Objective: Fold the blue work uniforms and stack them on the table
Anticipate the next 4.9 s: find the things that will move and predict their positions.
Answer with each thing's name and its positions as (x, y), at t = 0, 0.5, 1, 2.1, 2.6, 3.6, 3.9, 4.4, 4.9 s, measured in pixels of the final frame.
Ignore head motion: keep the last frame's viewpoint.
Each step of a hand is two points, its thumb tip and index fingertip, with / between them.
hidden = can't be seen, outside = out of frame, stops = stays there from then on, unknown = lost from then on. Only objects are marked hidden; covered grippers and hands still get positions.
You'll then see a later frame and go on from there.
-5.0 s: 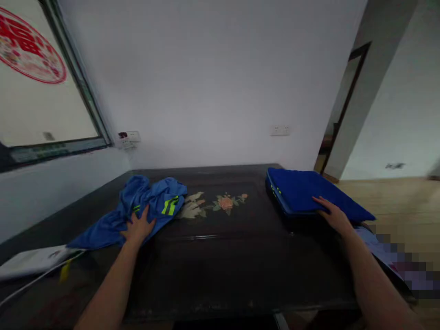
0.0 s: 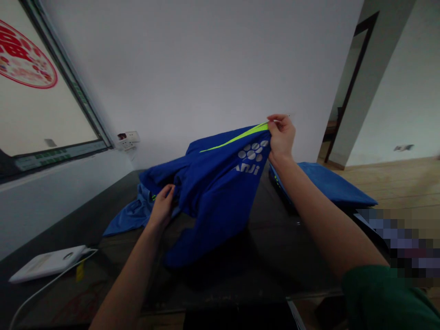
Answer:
royal blue jacket with yellow-silver stripe: (217, 188) (182, 203) (166, 210) (154, 208) stops
light blue work shirt with Chinese lettering: (330, 186) (330, 186) (330, 186) (309, 179) (267, 183) (243, 229) (232, 259) (231, 264) (233, 260)
right hand: (267, 122)/(264, 119) (235, 203)/(231, 202) (278, 195)/(274, 195) (310, 177)/(302, 171) (266, 137)/(266, 144) (253, 216)/(249, 214) (280, 224)/(276, 222) (254, 229)/(251, 227) (255, 213)/(255, 209)

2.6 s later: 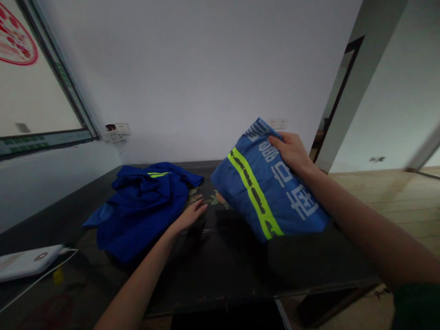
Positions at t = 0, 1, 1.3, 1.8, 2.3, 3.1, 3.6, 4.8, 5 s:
light blue work shirt with Chinese lettering: (269, 183) (240, 229) (226, 259) (225, 265) (229, 261) (218, 255) (219, 257) stops
left hand: (204, 206)/(206, 201) (276, 272)/(291, 238) (217, 211)/(221, 213) (235, 235)/(238, 233) (229, 219)/(227, 220) (181, 201)/(183, 205) (190, 213)/(190, 209) (217, 223)/(215, 224) (216, 220)/(216, 222)
right hand: (266, 140)/(266, 147) (248, 217)/(244, 215) (273, 225)/(270, 223) (249, 230)/(245, 227) (251, 214)/(250, 210) (258, 210)/(255, 207) (254, 216)/(248, 215) stops

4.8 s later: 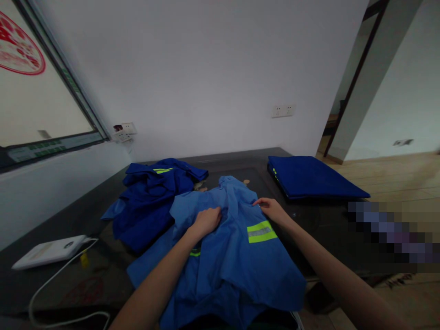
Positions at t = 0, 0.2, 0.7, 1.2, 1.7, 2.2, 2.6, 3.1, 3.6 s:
light blue work shirt with Chinese lettering: (220, 249) (221, 249) (223, 243) (155, 131) (157, 173) (154, 174) stops
royal blue jacket with double yellow stripes: (311, 178) (311, 178) (311, 178) (311, 178) (311, 178) (310, 176) (295, 171) (247, 184) (232, 220)
left hand: (220, 215)/(219, 216) (219, 212)/(219, 214) (212, 185)/(212, 189) (112, 85)/(112, 87) (163, 189)/(161, 192) (211, 200)/(209, 208) (219, 204)/(218, 209) (218, 198)/(218, 194) (208, 198)/(204, 198)
right hand: (255, 208)/(252, 207) (256, 209)/(253, 207) (256, 205)/(254, 200) (259, 200)/(258, 195) (293, 186)/(290, 181) (306, 190)/(295, 183) (299, 168)/(293, 163) (275, 144)/(272, 147) (258, 189)/(259, 189)

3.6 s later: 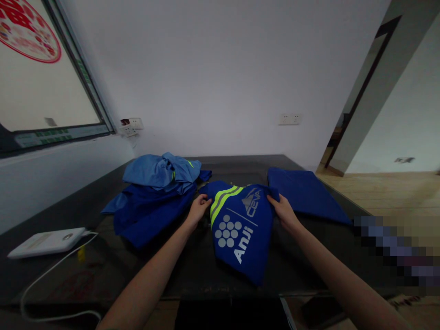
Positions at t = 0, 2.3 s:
royal blue jacket with double yellow stripes: (239, 225) (158, 181)
left hand: (213, 200)/(209, 200) (194, 184)/(196, 184)
right hand: (265, 195)/(265, 194) (268, 211)/(266, 208)

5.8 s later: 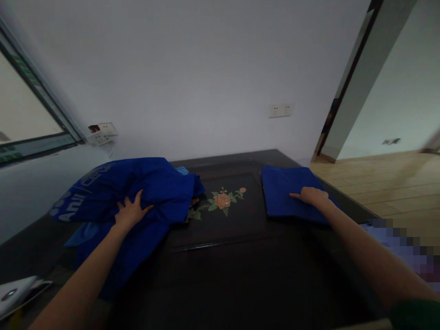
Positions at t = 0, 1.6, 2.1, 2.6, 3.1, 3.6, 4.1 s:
navy blue jacket with white logos: (294, 192) (209, 165) (210, 208) (159, 187) (128, 175) (124, 180) (121, 182)
left hand: (153, 202)/(140, 190) (195, 162)/(192, 142) (181, 160)/(181, 163) unknown

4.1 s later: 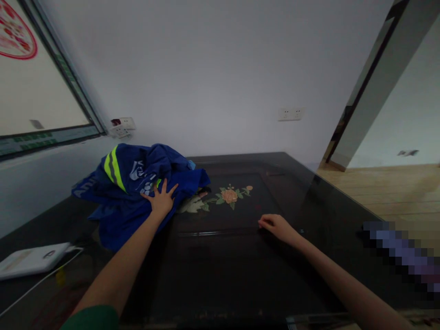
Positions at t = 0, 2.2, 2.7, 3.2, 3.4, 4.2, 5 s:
royal blue jacket with yellow-silver stripe: (120, 232) (118, 227) (132, 237) (101, 251) (94, 253) (117, 262) (107, 267)
light blue work shirt with Chinese lettering: (191, 165) (172, 164) (173, 168) (173, 171) (173, 171) hidden hidden
royal blue jacket with double yellow stripes: (182, 185) (151, 181) (161, 187) (156, 192) (154, 193) (167, 193) (155, 196)
navy blue jacket with white logos: (141, 171) (115, 170) (119, 181) (106, 185) (103, 185) (106, 195) (79, 206)
right hand: (259, 222)/(261, 229) (148, 211)/(153, 192) (150, 224)/(152, 204) (132, 234)/(129, 215) (126, 236)/(124, 217) (140, 244)/(140, 223) (127, 243)/(123, 232)

